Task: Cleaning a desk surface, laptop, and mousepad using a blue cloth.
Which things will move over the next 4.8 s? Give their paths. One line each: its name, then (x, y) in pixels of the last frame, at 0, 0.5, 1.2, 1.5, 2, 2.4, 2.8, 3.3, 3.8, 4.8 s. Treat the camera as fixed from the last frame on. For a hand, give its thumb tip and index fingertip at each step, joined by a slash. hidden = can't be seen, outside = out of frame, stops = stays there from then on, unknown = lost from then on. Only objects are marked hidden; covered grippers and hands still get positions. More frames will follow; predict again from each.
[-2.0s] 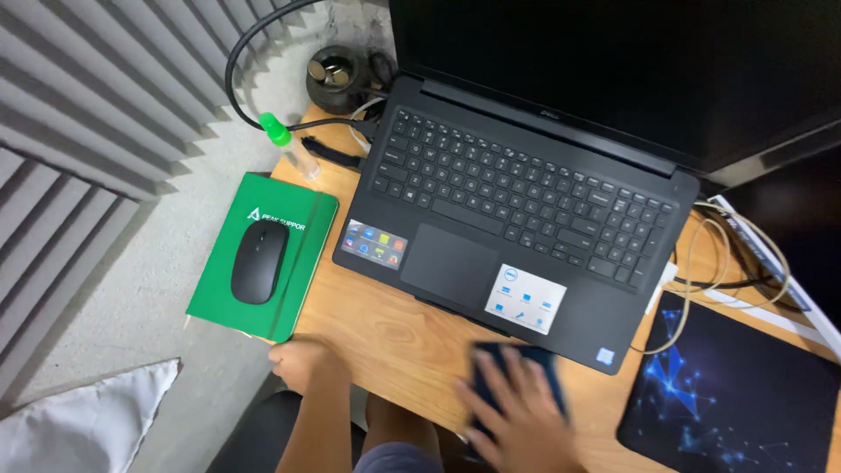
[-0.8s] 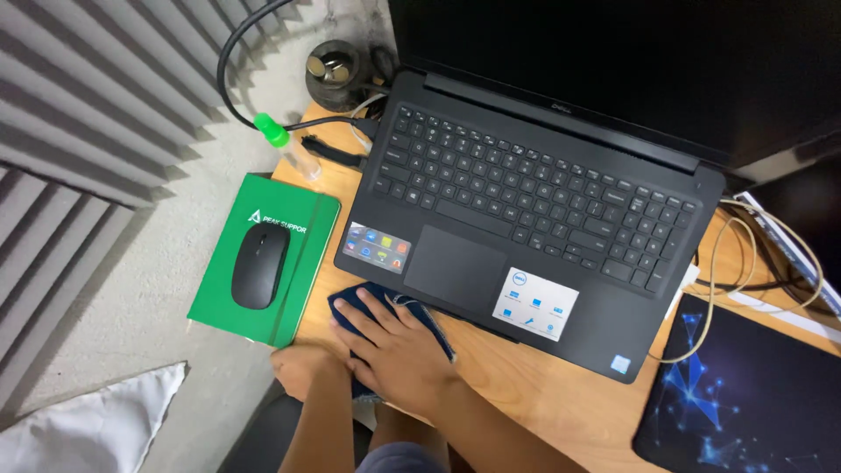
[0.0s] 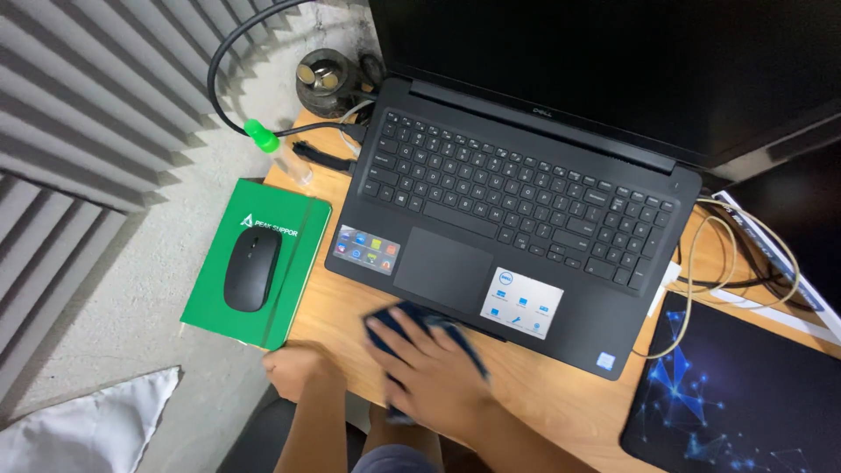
dark blue cloth: (423, 352) (526, 399) (397, 350) (542, 407) (460, 377) (509, 410) (488, 416) (531, 440) (451, 395) (458, 414)
left hand: (266, 359)/(289, 358) (257, 365)/(283, 359) (253, 365)/(278, 359) (255, 368)/(279, 363) (272, 363)/(279, 375) (248, 373)/(269, 371) (251, 372)/(261, 379) (236, 377)/(264, 376) (274, 392)/(310, 351) (277, 387)/(317, 364)
right hand: (388, 384)/(368, 340) (493, 442)/(476, 390) (366, 384)/(343, 343) (507, 447)/(491, 408) (421, 417)/(402, 368) (474, 448)/(456, 398) (447, 444)/(434, 391) outside/(479, 421) (405, 425)/(396, 372) outside/(404, 411)

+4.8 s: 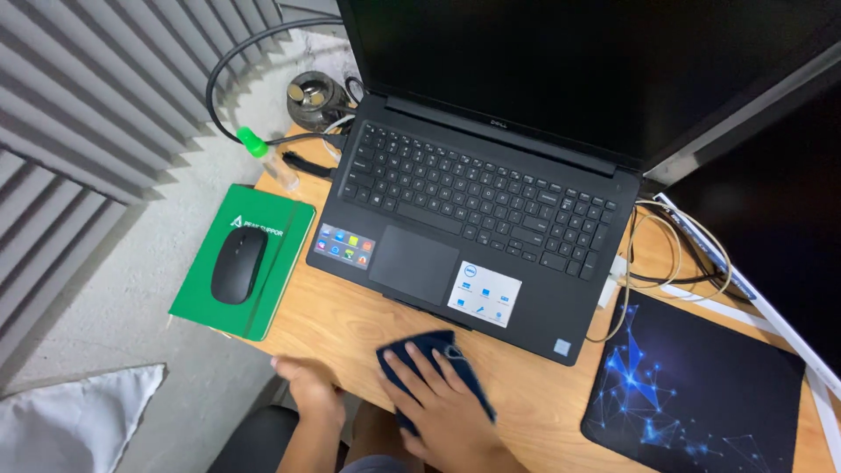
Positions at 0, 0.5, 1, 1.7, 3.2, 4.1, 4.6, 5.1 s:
dark blue cloth: (434, 381) (519, 410) (410, 404) outside outside outside outside outside
left hand: (269, 362)/(308, 346) (173, 343)/(198, 329) (324, 360)/(326, 329) outside outside outside outside outside
right hand: (404, 438)/(383, 376) (489, 422)/(480, 394) (383, 433)/(362, 401) outside outside outside outside outside

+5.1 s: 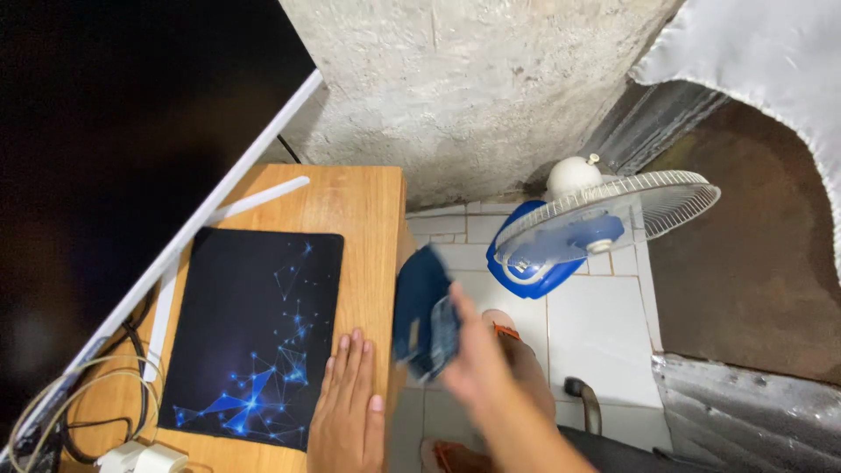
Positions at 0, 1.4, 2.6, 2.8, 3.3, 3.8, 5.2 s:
dark blue cloth: (426, 313) (408, 186) (348, 153) (364, 191) (367, 225) (368, 225) outside
left hand: (372, 396)/(363, 343) (373, 366)/(367, 346) (389, 384)/(361, 322) (389, 385)/(355, 327) (393, 385)/(361, 331) (380, 400)/(342, 349) outside
right hand: (455, 285)/(432, 291) (359, 152)/(375, 164) (334, 189)/(298, 143) (371, 231)/(329, 197) (383, 256)/(346, 238) (384, 253)/(347, 241) outside

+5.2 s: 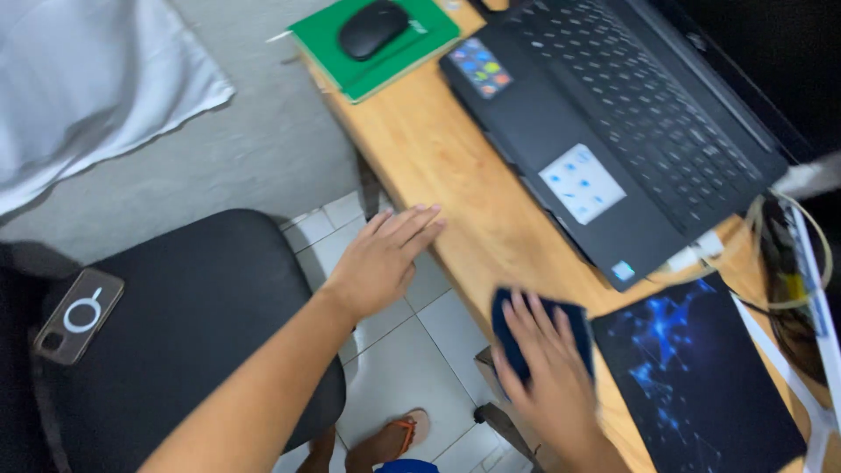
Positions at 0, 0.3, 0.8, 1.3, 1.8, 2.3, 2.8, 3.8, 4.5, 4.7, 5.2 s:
dark blue cloth: (541, 339) (556, 389) (493, 328) (463, 260) (443, 266) (387, 216) (357, 198) (361, 187) (371, 199) (363, 180) (313, 200)
left hand: (410, 262)/(447, 223) (390, 260)/(433, 223) (390, 257)/(424, 234) (405, 248)/(414, 208) (472, 280)/(433, 253) (435, 211)/(355, 188) (376, 191)/(333, 157) (384, 190)/(342, 144) (391, 186)/(353, 145) (382, 163)/(340, 121) (315, 194)/(284, 171)
right hand: (498, 353)/(510, 303) (537, 418)/(510, 381) (481, 355)/(447, 310) (443, 294)/(416, 238) (460, 304)/(473, 262) (510, 290)/(512, 286) (527, 292)/(532, 302) (506, 278)/(509, 287) (462, 288)/(481, 247) stops

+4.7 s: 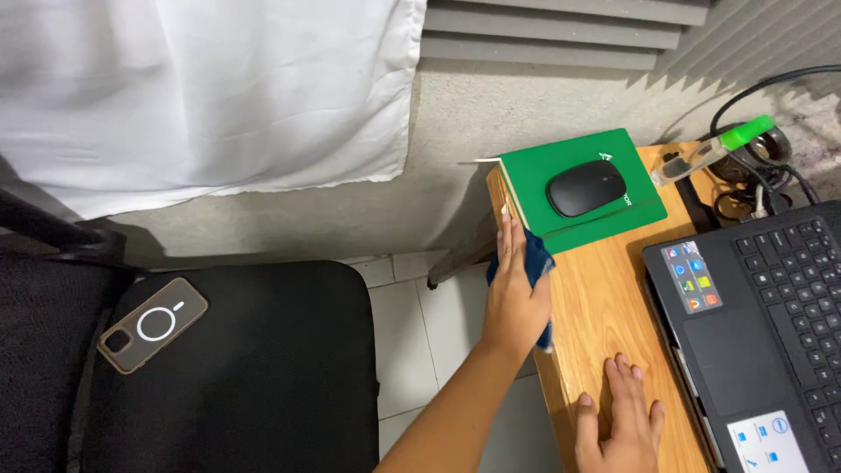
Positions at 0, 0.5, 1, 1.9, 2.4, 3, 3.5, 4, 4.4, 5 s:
dark blue cloth: (523, 279) (461, 281) (522, 290) (521, 267) (533, 408) (521, 269) (571, 360) (576, 355) outside outside
left hand: (546, 268)/(513, 219) (467, 278)/(436, 245) (544, 313)/(521, 261) (539, 289)/(510, 244) (515, 431)/(522, 366) (531, 296)/(505, 252) (598, 389)/(547, 327) (602, 353)/(554, 318) outside outside
right hand: (586, 399)/(615, 365) (586, 405)/(612, 369) (583, 404)/(609, 368) (585, 399)/(612, 366) (582, 404)/(611, 370) (592, 403)/(619, 371) (626, 404)/(639, 372) (702, 427)/(678, 396) outside outside

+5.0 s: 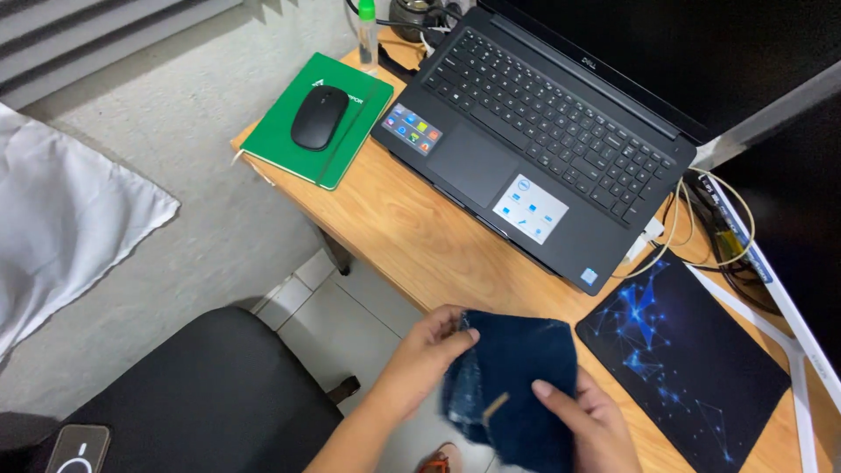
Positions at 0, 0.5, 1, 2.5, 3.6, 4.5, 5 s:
dark blue cloth: (513, 385) (515, 331) (470, 246) (510, 321) (513, 352) (621, 460) (561, 412)
left hand: (474, 333)/(484, 321) (398, 215)/(364, 178) (390, 217)/(371, 184) (376, 215)/(358, 177) (368, 221)/(351, 182) (370, 229)/(355, 193) (361, 229)/(348, 193)
right hand: (541, 390)/(532, 365) (497, 367)/(523, 309) (430, 257)/(454, 210) (479, 335)/(496, 287) (475, 372)/(491, 319) outside/(599, 426) (548, 422)/(539, 376)

